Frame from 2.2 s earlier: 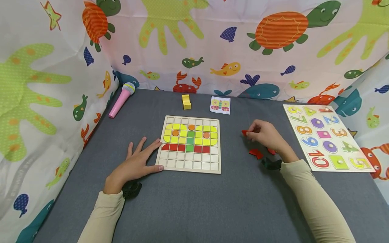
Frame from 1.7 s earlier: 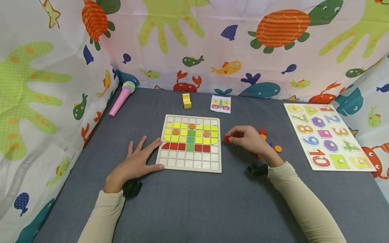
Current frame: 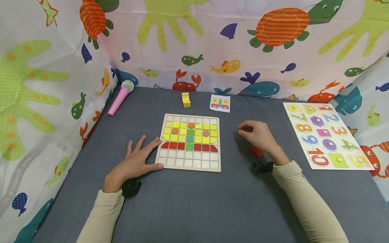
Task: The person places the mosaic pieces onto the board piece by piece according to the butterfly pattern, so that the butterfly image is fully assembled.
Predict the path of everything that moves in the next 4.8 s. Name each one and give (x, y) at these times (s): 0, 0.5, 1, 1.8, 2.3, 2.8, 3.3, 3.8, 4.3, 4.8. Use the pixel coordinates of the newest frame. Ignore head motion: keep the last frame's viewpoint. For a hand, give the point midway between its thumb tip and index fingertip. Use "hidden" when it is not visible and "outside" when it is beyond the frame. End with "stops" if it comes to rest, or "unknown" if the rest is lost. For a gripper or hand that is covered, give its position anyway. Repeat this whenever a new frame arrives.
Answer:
red quarter-circle mosaic piece: (262, 131) (262, 131) (262, 130) (259, 124) (235, 124) (206, 130) (176, 143) (163, 152) stops
right hand: (239, 131) (262, 127) (262, 130) (260, 123) (236, 121) (207, 130) (179, 142) (166, 151) stops

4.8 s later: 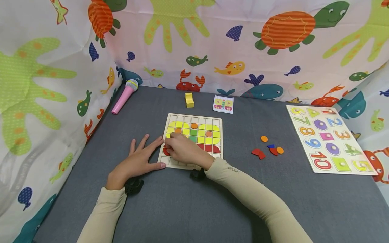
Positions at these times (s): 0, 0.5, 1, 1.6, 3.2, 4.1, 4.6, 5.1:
orange round mosaic piece: (264, 139) (264, 139) (264, 139) (264, 139) (264, 139) (252, 137) (210, 140) (178, 152)
right hand: (170, 149) (186, 146) (226, 143) (263, 141) (269, 144) (254, 136) (212, 139) (180, 149)

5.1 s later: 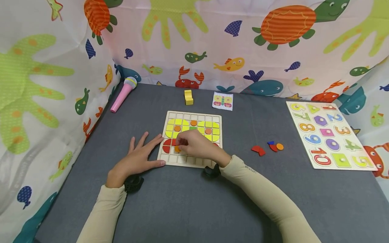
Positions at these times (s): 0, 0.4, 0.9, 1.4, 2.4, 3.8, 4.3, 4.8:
red quarter-circle mosaic piece: (255, 148) (255, 148) (255, 148) (255, 148) (255, 148) (224, 141) (198, 137) (182, 148)
right hand: (180, 147) (175, 148) (174, 150) (201, 144) (260, 149) (225, 143) (198, 139) (185, 147)

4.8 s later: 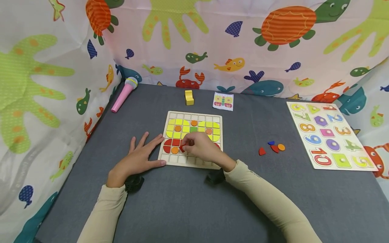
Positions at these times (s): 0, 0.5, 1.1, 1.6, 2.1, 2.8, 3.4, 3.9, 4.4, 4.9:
blue semicircle mosaic piece: (271, 143) (271, 143) (271, 143) (271, 143) (271, 144) (270, 145) (216, 144) (191, 151) stops
right hand: (185, 147) (185, 150) (185, 147) (226, 138) (266, 138) (269, 143) (218, 143) (194, 151) (193, 150) (235, 144)

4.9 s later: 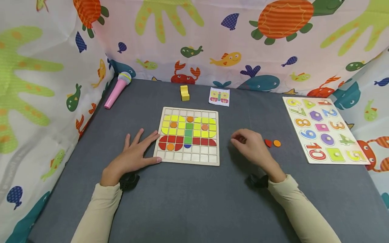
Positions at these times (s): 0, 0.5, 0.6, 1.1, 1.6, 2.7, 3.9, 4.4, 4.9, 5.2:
red quarter-circle mosaic piece: (258, 147) (257, 146) (257, 146) (225, 142) (200, 147) (196, 148) stops
orange round mosaic piece: (277, 143) (277, 143) (277, 143) (277, 143) (277, 143) (277, 143) (214, 147) (204, 149) stops
right hand: (232, 140) (258, 147) (257, 147) (227, 141) (203, 146) (236, 140) (217, 145) (210, 146) (266, 139) (265, 142)

